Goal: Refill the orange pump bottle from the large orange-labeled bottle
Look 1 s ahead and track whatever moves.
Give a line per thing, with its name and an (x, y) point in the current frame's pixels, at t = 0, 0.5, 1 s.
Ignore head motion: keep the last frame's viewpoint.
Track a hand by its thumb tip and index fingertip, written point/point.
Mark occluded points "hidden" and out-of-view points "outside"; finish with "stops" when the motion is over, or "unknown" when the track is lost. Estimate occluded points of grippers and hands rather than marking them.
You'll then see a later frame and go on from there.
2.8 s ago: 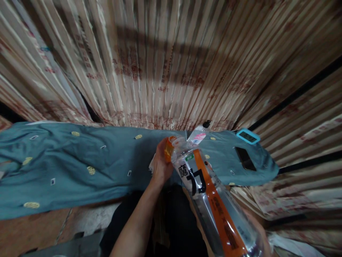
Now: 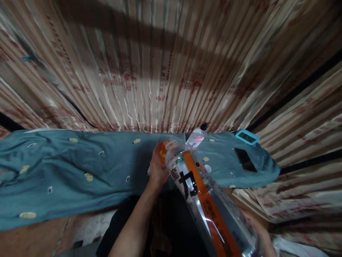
right hand: (232, 213)/(222, 213) (226, 226)/(225, 210) (239, 214)/(228, 210)

